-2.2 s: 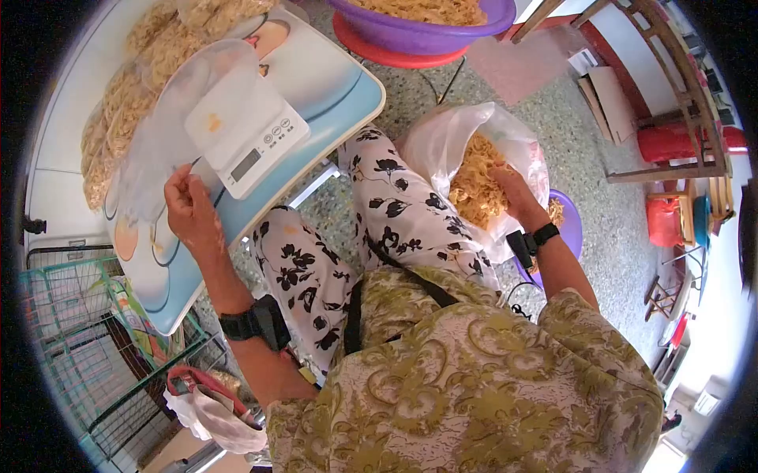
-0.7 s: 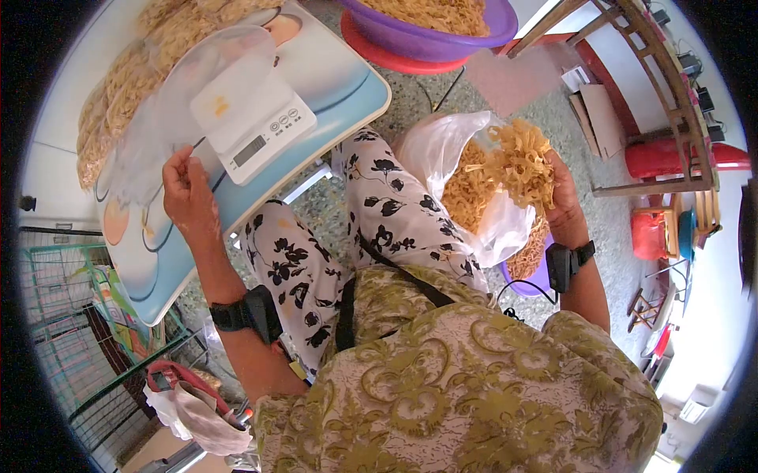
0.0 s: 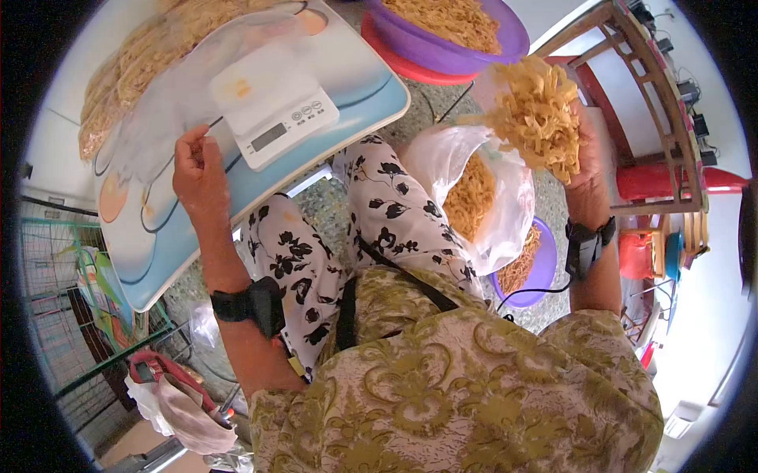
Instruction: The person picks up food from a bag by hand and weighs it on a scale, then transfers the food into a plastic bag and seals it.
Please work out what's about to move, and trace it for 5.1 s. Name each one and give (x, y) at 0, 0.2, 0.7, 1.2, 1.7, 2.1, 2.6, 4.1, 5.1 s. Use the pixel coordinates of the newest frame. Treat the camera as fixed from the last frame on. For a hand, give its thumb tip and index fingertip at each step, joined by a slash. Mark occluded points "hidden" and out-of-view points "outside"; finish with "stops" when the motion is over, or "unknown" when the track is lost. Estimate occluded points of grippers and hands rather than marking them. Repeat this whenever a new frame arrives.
handful of dried yellow food strips: (535, 115) (493, 55) (296, 8) (241, 63) stops
left hand: (209, 137)/(204, 130) (210, 135)/(206, 126) (214, 139)/(212, 130) (216, 139)/(212, 129) (215, 139)/(211, 129) (216, 138)/(212, 129) (214, 133)/(210, 125) (207, 117)/(202, 114) (206, 116)/(200, 115)
right hand: (571, 93)/(534, 80) (542, 31)/(492, 18) outside (218, 61)/(229, 37) (220, 13)/(216, 8) outside (369, 46)/(358, 56) (455, 207)/(456, 206) (451, 199)/(450, 182)

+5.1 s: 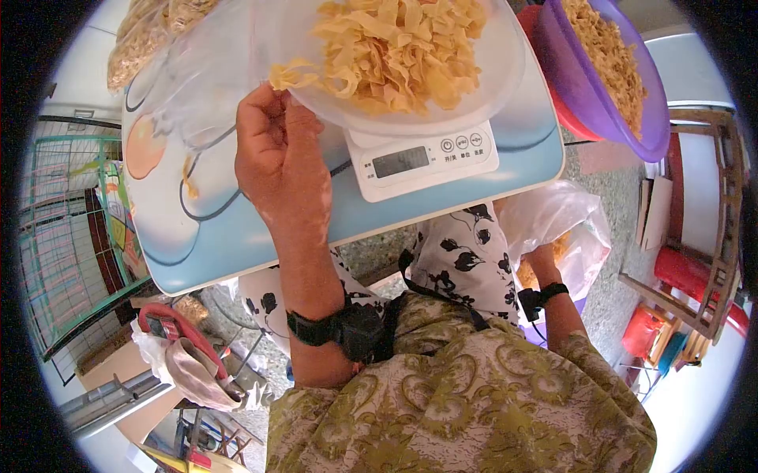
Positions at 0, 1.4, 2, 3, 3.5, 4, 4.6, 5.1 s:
small handful of dried yellow food strips: hidden (584, 282) (717, 266) (378, 13) hidden hidden hidden hidden
left hand: (299, 94)/(288, 86) (312, 98)/(297, 90) (310, 105)/(302, 92) (310, 105)/(304, 92) (301, 104)/(296, 91) (295, 103)/(288, 91) (284, 100)/(275, 90) (290, 99)/(279, 90)
right hand: (521, 238)/(528, 221) (592, 278)/(585, 275) (730, 273)/(717, 238) (394, 18)/outside (582, 75)/(566, 63) (548, 94)/(534, 90) (556, 93)/(543, 88) (557, 93)/(544, 87)

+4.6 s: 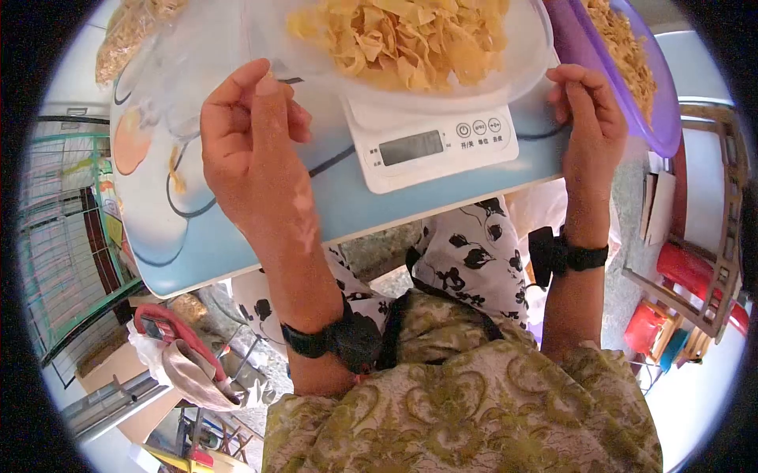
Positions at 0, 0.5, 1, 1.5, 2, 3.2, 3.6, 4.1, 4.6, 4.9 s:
small handful of dried yellow food strips: hidden hidden hidden hidden hidden hidden (560, 245) (570, 251) (575, 264) (584, 270)
left hand: (273, 77)/(264, 68) (280, 77)/(268, 68) (289, 75)/(280, 66) (288, 80)/(279, 68) (288, 78)/(278, 69) (297, 77)/(290, 70) (302, 77)/(295, 70) (300, 81)/(295, 70) (299, 81)/(290, 70) (299, 85)/(288, 71)
right hand: (575, 78)/(561, 71) (576, 77)/(563, 71) (578, 77)/(568, 61) (569, 75)/(560, 62) (611, 222)/(607, 236) (549, 236)/(557, 219) (557, 239)/(560, 230) (577, 246)/(574, 237) (585, 260)/(584, 263) (602, 262)/(590, 255)

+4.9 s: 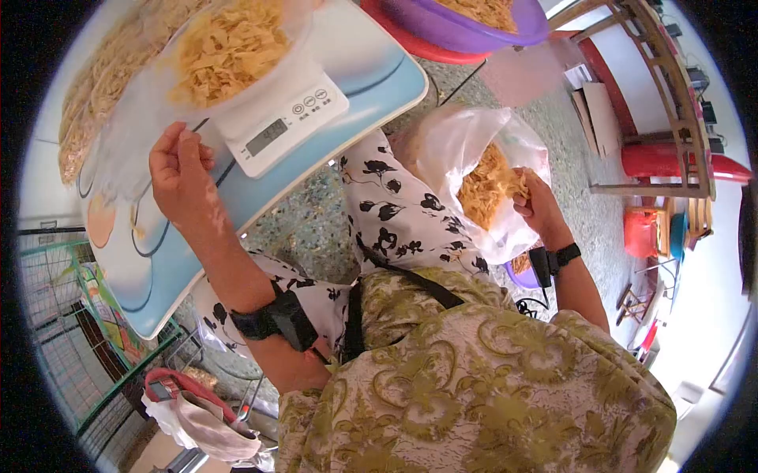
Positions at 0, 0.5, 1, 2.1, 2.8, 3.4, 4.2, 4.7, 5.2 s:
small handful of dried yellow food strips: (515, 186) (519, 184) (518, 188) outside hidden hidden hidden hidden hidden
left hand: (190, 130)/(184, 126) (190, 127)/(184, 125) (191, 127)/(185, 125) (196, 135)/(195, 129) (188, 138)/(188, 131) (186, 127)/(182, 125) (189, 126)/(185, 126) (175, 136)/(172, 134) (175, 134)/(173, 135)
right hand: (527, 169)/(514, 170) (525, 170)/(517, 167) (521, 172)/(519, 169) outside outside (360, 36)/(350, 35) stops

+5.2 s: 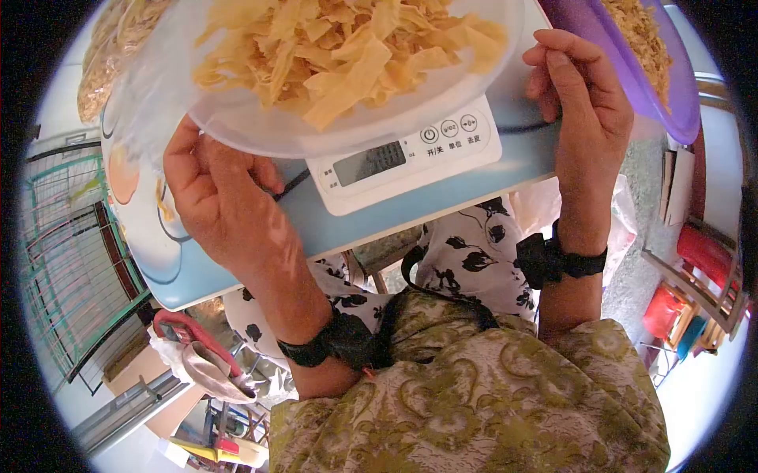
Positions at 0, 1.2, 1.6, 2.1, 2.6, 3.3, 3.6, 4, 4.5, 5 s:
left hand: (217, 119)/(216, 110) (243, 121)/(242, 106) (247, 124)/(243, 108) (248, 122)/(246, 108) (248, 118)/(239, 103) (275, 152)/(269, 130) (269, 170)/(263, 150) (265, 189)/(248, 173) (176, 136)/(120, 121) (200, 116)/(171, 104)
right hand: (559, 53)/(540, 35) (559, 53)/(546, 36) (558, 51)/(543, 36) (553, 50)/(535, 36) (554, 52)/(536, 36) (543, 47)/(527, 34) (548, 52)/(531, 35) (543, 49)/(526, 34) (534, 60)/(522, 51) (539, 63)/(525, 54)

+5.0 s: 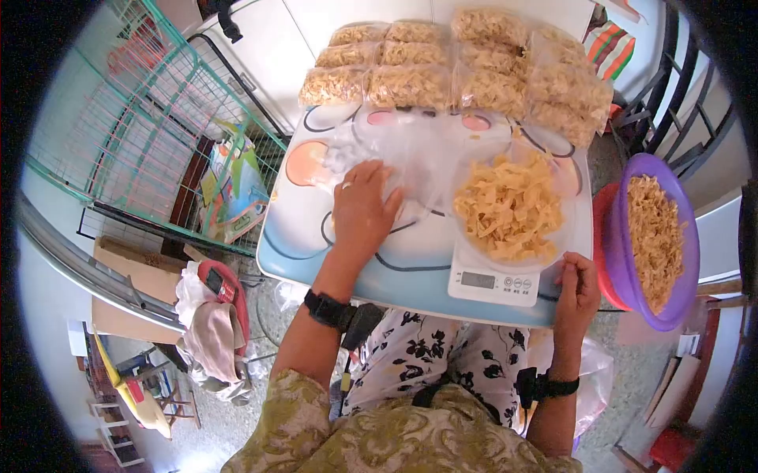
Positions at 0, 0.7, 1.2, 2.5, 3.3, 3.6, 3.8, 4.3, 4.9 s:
clear plastic zip bag: (379, 151) (353, 151) (283, 143) (447, 375) (461, 398) (445, 396) (441, 414) (441, 415) (439, 407)
left hand: (401, 190)/(390, 167) (350, 181)/(352, 172) (261, 171)/(262, 156) (385, 378)/(425, 355) (441, 390)/(451, 375) (431, 374)/(424, 371) (435, 392)/(414, 392) (444, 416)/(437, 400) (434, 403)/(432, 391)
right hand: (572, 261)/(568, 255) (571, 261)/(569, 253) (571, 260)/(567, 251) (549, 413)/(527, 349) (479, 405)/(482, 398) (460, 412)/(467, 405) (458, 422)/(464, 409) (465, 412)/(466, 403) (451, 414)/(464, 399)

